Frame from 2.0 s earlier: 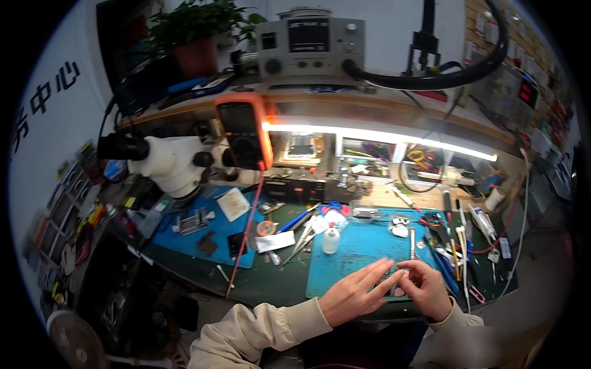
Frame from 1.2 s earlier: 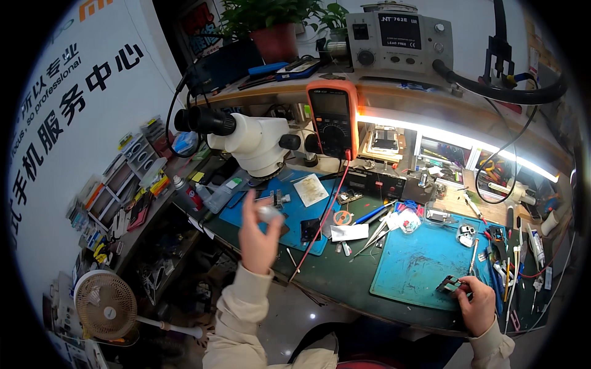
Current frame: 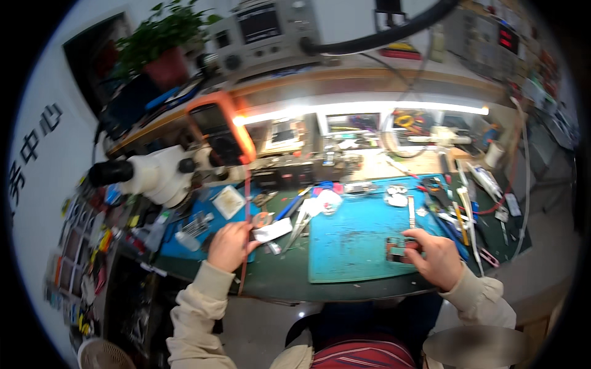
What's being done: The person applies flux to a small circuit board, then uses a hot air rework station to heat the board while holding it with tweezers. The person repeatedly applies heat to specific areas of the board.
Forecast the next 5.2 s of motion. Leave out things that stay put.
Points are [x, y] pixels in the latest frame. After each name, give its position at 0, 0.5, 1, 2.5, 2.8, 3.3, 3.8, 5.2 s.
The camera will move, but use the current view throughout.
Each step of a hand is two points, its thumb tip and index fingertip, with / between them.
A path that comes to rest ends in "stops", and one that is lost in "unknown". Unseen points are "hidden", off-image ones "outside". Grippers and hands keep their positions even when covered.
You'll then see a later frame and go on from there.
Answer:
small phone circuit board: [400, 250] [420, 238] [415, 225] [374, 243] stops
thin square metal plate: hidden hidden [315, 246] [373, 245] stops
left hand: [258, 246]/[249, 226] [225, 228]/[229, 208] [299, 263]/[309, 248] [237, 77]/[222, 55] [240, 67]/[230, 54] [277, 131]/[274, 121] [252, 69]/[235, 51] [268, 97]/[262, 60]
right hand: [408, 252]/[408, 238] [429, 235]/[428, 228] [428, 222]/[421, 214] [406, 278]/[404, 269] [406, 280]/[404, 272] outside outside unknown

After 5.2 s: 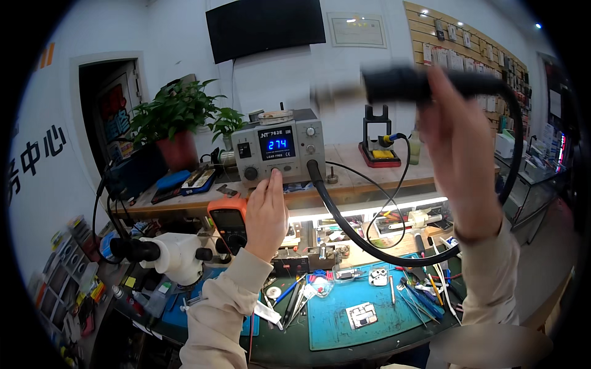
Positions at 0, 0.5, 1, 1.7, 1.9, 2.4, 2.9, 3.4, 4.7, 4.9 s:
black hot air gun handpiece: [411, 85] [470, 257] [475, 254] [473, 242] [464, 216] [414, 280] [412, 290] [408, 283] [398, 279] [400, 281]
left hand: [279, 202]/[278, 172] [281, 203]/[280, 171] [281, 202]/[281, 173] [247, 179]/[241, 169] [246, 176]/[246, 162] [333, 285]/[329, 268] [360, 334]/[362, 301] [358, 334]/[360, 301] [345, 315]/[349, 289] [346, 310]/[347, 307]
right hand: [438, 72]/[418, 75] [466, 279]/[455, 203] [475, 273]/[457, 206] [465, 270]/[443, 211] [465, 235]/[440, 177] [388, 304]/[390, 279] [375, 316]/[381, 276] [376, 305]/[380, 285] [367, 300]/[374, 271] [368, 303]/[379, 270]

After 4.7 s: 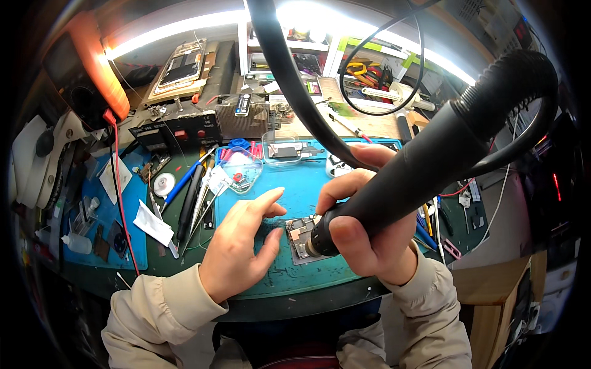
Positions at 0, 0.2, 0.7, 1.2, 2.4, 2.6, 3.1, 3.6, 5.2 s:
black hot air gun handpiece: [397, 187] [399, 193] [408, 210] [404, 214] [408, 213] [408, 214] [408, 212] [406, 213] [402, 216]
left hand: [275, 234]/[283, 187] [277, 225]/[278, 219] [274, 222]/[268, 203] [271, 222]/[272, 201] [273, 224]/[274, 205] stops
right hand: [329, 233]/[345, 156] [330, 238]/[356, 157] [332, 244]/[348, 190] [343, 247]/[383, 161] [353, 240]/[398, 153] [352, 242]/[398, 154] [352, 242]/[397, 155] [347, 243]/[390, 160] [342, 247]/[376, 177]

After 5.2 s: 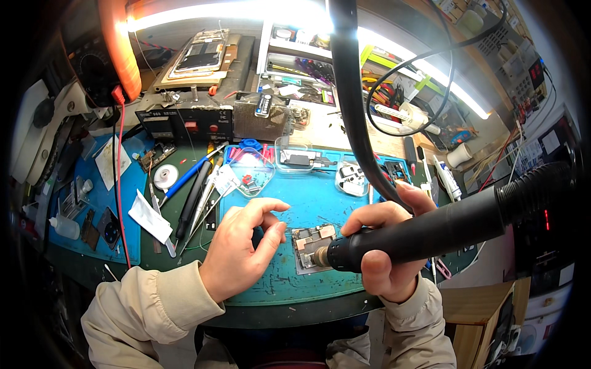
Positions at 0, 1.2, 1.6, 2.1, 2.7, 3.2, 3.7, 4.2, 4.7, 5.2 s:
black hot air gun handpiece: [416, 236] [417, 236] [418, 234] [420, 229] [419, 218] [421, 202] [421, 203] [423, 213] [423, 214] [429, 221]
left hand: [281, 232]/[284, 213] [276, 230]/[282, 209] [276, 230]/[282, 210] [278, 231]/[283, 211] [272, 230]/[276, 209] [268, 225]/[271, 205] [266, 225]/[268, 204] [269, 229]/[271, 206] [278, 242]/[277, 209] [294, 274]/[311, 227]
right hand: [359, 261]/[392, 196] [346, 257]/[359, 235] [349, 252]/[362, 231] [360, 249]/[386, 195] [351, 247]/[394, 171] [346, 233]/[359, 204] [343, 239]/[360, 218] [350, 246]/[374, 195] [351, 257]/[389, 176] [397, 244]/[400, 188]

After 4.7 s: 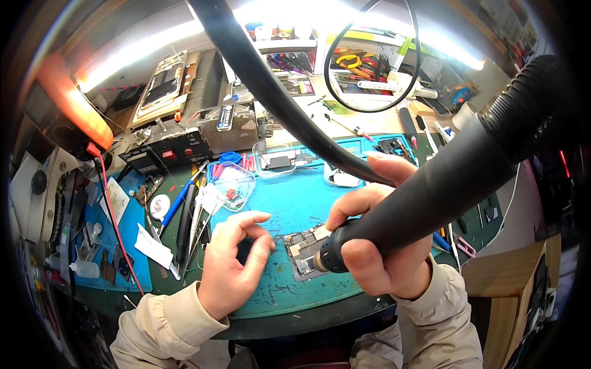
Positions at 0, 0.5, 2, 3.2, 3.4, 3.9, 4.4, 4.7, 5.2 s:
black hot air gun handpiece: [414, 205] [422, 213] [404, 197] [412, 209] [417, 212] [417, 216] [414, 219] [424, 208] [451, 166]
left hand: [275, 250]/[268, 217] [299, 280]/[302, 231] [288, 270]/[294, 225] [282, 258]/[294, 223] [282, 257]/[292, 223] [276, 245]/[281, 228] [278, 247]/[277, 222] [306, 280]/[304, 228] [281, 242]/[278, 234]
right hand: [330, 267]/[364, 164] [377, 251]/[383, 175] [367, 229]/[397, 131] [343, 242]/[346, 221] [344, 246]/[346, 221] [346, 250]/[350, 221] [345, 249]/[351, 217] [358, 237]/[364, 199] [476, 149]/[472, 101]

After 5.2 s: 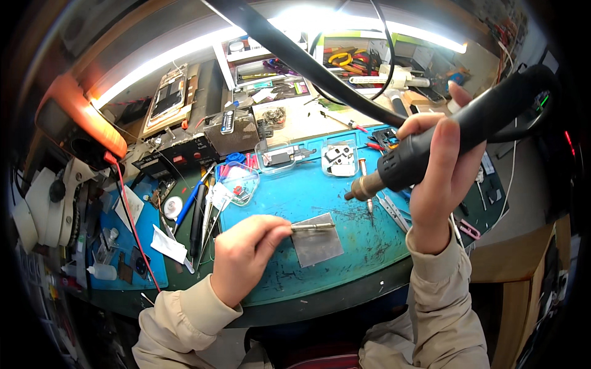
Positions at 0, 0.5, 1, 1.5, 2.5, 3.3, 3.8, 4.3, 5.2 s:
small phone circuit board: [311, 227] [301, 225] [312, 228] [324, 247] [308, 240] stops
black hot air gun handpiece: [434, 146] [438, 141] [440, 141] [402, 170] [397, 203] [402, 201] [403, 197] stops
left hand: [286, 232]/[283, 225] [275, 214]/[272, 217] [289, 244]/[288, 237] [306, 270]/[309, 240] [279, 236]/[282, 211] [274, 230]/[276, 202] stops
right hand: [452, 125]/[450, 83] [447, 127]/[446, 85] [433, 124]/[440, 87] [348, 206]/[361, 146] [337, 229]/[348, 183] [337, 234]/[349, 198] [336, 235]/[349, 203] [335, 236]/[348, 211] [332, 238]/[346, 225]

